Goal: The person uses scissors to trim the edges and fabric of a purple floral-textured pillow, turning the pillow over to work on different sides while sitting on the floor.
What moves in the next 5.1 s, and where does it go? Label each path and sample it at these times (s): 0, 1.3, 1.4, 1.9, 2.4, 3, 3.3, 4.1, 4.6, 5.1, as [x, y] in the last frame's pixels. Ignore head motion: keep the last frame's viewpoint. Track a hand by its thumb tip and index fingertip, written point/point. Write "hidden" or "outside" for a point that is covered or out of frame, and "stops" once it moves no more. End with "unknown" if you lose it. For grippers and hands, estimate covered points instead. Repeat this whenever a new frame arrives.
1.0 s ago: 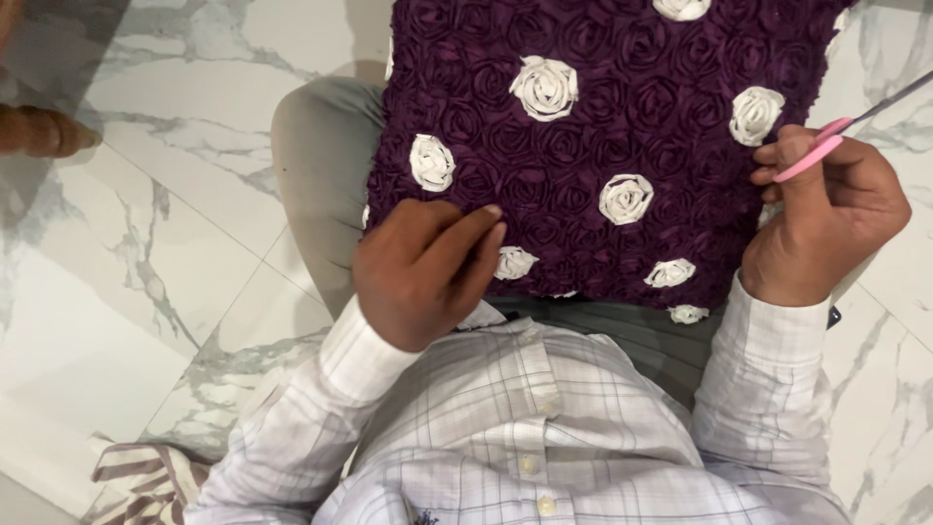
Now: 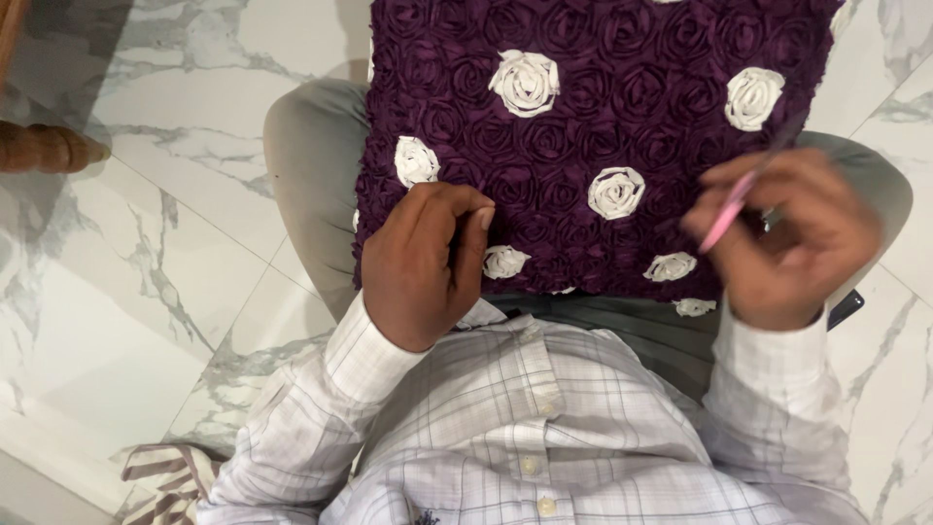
pink-handled scissors: [755, 175] [541, 218] [539, 214] [535, 215] [631, 211] [842, 116] [859, 123] [829, 137] [800, 182] [618, 241]
left hand: [483, 209]/[480, 204] [498, 206]/[489, 204] [498, 206]/[489, 204] [501, 206]/[492, 204] [316, 190]/[319, 204] [239, 261]/[219, 253] [407, 270]/[414, 245] [578, 237]/[581, 218] [566, 229]/[562, 224] [559, 221]/[556, 210]
right hand: [716, 185]/[733, 198] [558, 250]/[594, 227] [555, 247]/[590, 226] [549, 243]/[585, 229] [611, 236]/[662, 220] [784, 148]/[796, 152] [803, 148]/[793, 161] [777, 167]/[783, 170] [741, 209]/[775, 194] [623, 264]/[669, 245]

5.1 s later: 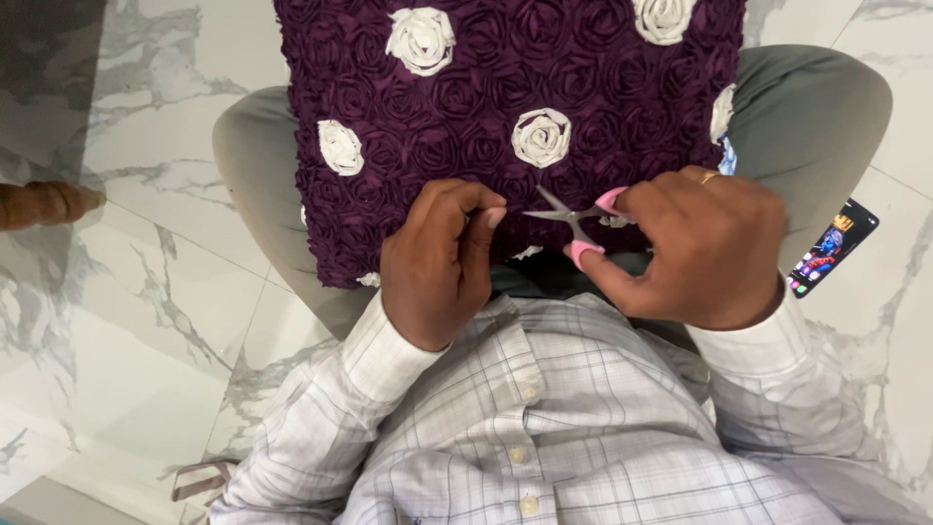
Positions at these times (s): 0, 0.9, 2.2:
pink-handled scissors: [570, 217] [543, 211] [672, 130]
left hand: [498, 209]/[490, 199] [510, 218]/[504, 211] [229, 307]/[196, 284]
right hand: [579, 240]/[622, 211] [560, 232]/[599, 216] [617, 172]/[662, 152]

